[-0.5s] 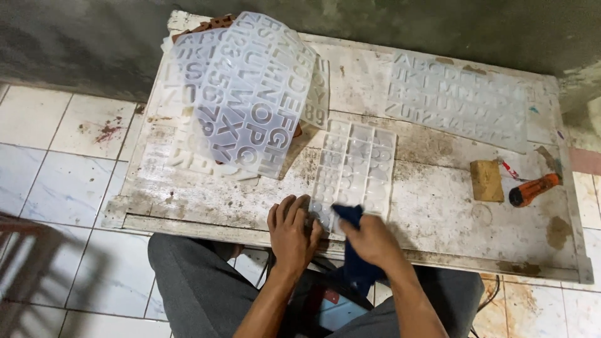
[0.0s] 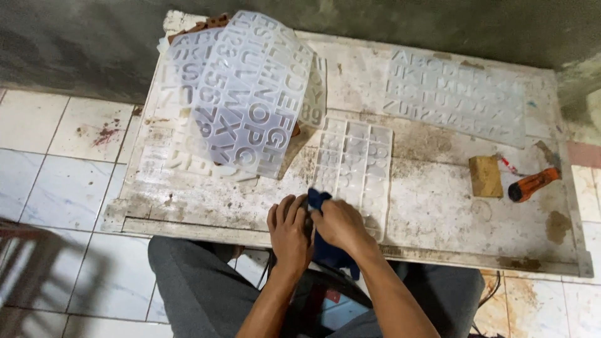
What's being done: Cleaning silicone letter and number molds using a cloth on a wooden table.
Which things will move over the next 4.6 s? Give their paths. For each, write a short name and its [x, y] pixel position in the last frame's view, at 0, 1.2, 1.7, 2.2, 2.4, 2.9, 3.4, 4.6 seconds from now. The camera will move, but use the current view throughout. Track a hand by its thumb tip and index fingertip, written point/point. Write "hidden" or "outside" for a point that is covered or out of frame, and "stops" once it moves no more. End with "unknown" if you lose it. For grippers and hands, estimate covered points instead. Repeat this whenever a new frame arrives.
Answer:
dark blue cloth: [330, 239] [333, 236] [370, 238] [362, 241] [371, 239] [361, 236] [338, 231] [359, 241]
left hand: [312, 214]/[309, 216] [320, 212]/[313, 191] [321, 207]/[313, 192] [320, 203]/[310, 197] [319, 203]/[310, 199] [318, 202]/[310, 198] [318, 199]/[307, 188] [347, 220]/[345, 189]
right hand: [313, 211]/[324, 222] [325, 210]/[329, 223] [361, 211]/[368, 228] [348, 216]/[355, 227] [365, 208]/[369, 222] [353, 205]/[356, 218] [324, 201]/[336, 216] [352, 217]/[364, 231]

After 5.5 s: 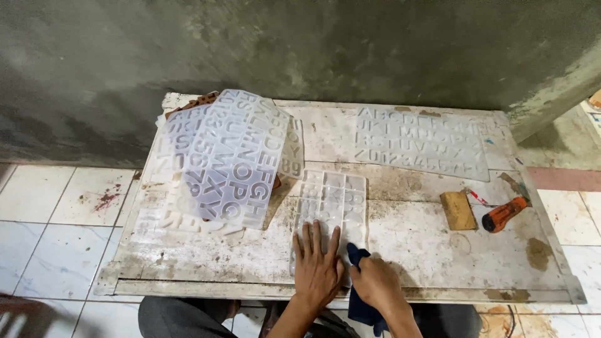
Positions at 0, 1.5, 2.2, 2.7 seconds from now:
left hand: [340, 260]/[337, 228] [347, 282]/[346, 251] [350, 296]/[347, 258] [352, 296]/[346, 258]
right hand: [350, 266]/[364, 282] [347, 250]/[357, 271] [346, 258]/[363, 272] [347, 258]/[364, 271]

